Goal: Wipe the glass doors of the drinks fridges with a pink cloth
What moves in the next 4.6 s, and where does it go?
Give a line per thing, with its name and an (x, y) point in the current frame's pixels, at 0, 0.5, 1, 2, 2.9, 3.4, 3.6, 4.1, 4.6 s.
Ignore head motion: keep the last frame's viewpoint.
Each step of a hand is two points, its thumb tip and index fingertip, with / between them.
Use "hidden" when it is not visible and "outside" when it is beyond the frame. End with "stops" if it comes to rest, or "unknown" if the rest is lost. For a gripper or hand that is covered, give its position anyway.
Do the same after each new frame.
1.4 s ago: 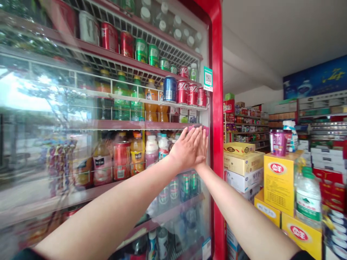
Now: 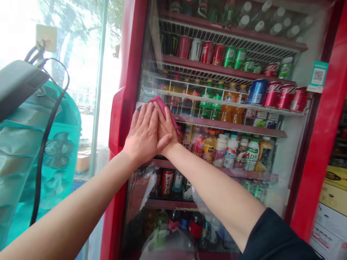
pink cloth: (164, 110) (152, 129) (147, 158) outside outside outside outside (127, 252) (110, 188)
red-framed glass fridge door: (217, 130) (217, 130) (217, 130) (217, 130) (217, 130) (217, 130) (217, 130) (175, 143) hidden
left hand: (170, 135)/(157, 107) (161, 156)/(146, 126) (163, 183)/(144, 154) outside outside outside (129, 239)/(117, 213) (132, 157)/(137, 150) unknown
right hand: (143, 130)/(137, 109) (137, 145)/(134, 137) (133, 178)/(126, 168) outside outside unknown

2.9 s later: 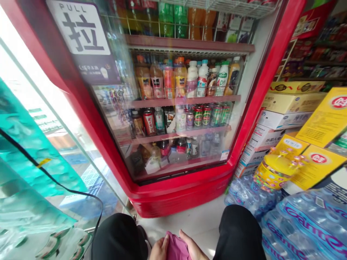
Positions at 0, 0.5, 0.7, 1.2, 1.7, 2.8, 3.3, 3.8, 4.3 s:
pink cloth: (176, 247) (155, 215) (146, 200) (116, 156) (77, 123) outside outside outside (76, 199)
red-framed glass fridge door: (171, 65) (171, 65) (171, 65) (127, 71) hidden (149, 44) (143, 39) (135, 34) (169, 49)
left hand: (173, 231)/(170, 248) (149, 195)/(144, 189) (119, 154)/(101, 143) (81, 88)/(89, 84) unknown

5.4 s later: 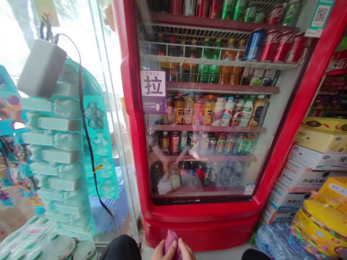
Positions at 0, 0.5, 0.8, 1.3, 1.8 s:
pink cloth: (172, 244) outside outside outside outside

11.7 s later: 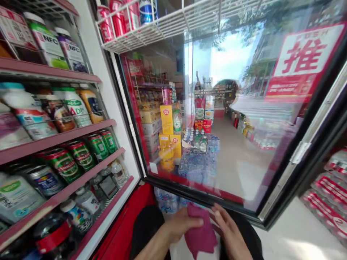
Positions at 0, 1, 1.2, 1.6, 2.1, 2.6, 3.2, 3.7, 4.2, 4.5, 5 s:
pink cloth: (200, 231) (162, 164) (152, 139) (138, 104) (140, 103) (135, 92) (131, 83) (138, 87) (152, 87) (165, 87) (191, 84)
left hand: (205, 219)/(206, 212) (155, 158)/(154, 161) (142, 132)/(142, 133) (136, 92)/(138, 91) (137, 101)/(138, 98) (136, 103)/(135, 91) (131, 95)/(130, 81) (139, 98)/(139, 84) (153, 99)/(152, 84) (165, 99)/(164, 84) (191, 98)/(191, 81)
right hand: (217, 208)/(215, 201) (168, 161)/(168, 160) (160, 135)/(158, 132) (146, 103)/(148, 99) (143, 107)/(138, 100) (139, 104)/(133, 92) (134, 96)/(129, 82) (142, 100)/(136, 85) (155, 102)/(151, 85) (168, 102)/(164, 85) (192, 103)/(192, 83)

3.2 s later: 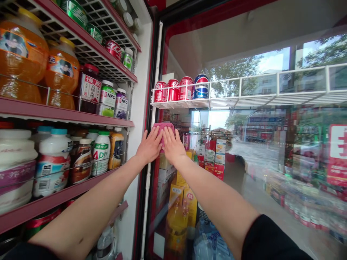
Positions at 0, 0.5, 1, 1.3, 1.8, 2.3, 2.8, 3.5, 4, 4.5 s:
pink cloth: (163, 133) (170, 137) (184, 139) (199, 142) (229, 144) (279, 147) (334, 150) outside (285, 167) (232, 162)
left hand: (161, 144)/(163, 131) (169, 148)/(171, 135) (184, 152)/(185, 137) (198, 155)/(198, 139) (231, 160)/(230, 142) (280, 168)/(280, 146) (341, 177)/(341, 151) outside (283, 189)/(290, 169) (229, 180)/(232, 161)
right hand: (163, 145)/(162, 131) (170, 150)/(168, 135) (185, 155)/(184, 138) (199, 158)/(198, 141) (230, 164)/(231, 144) unknown

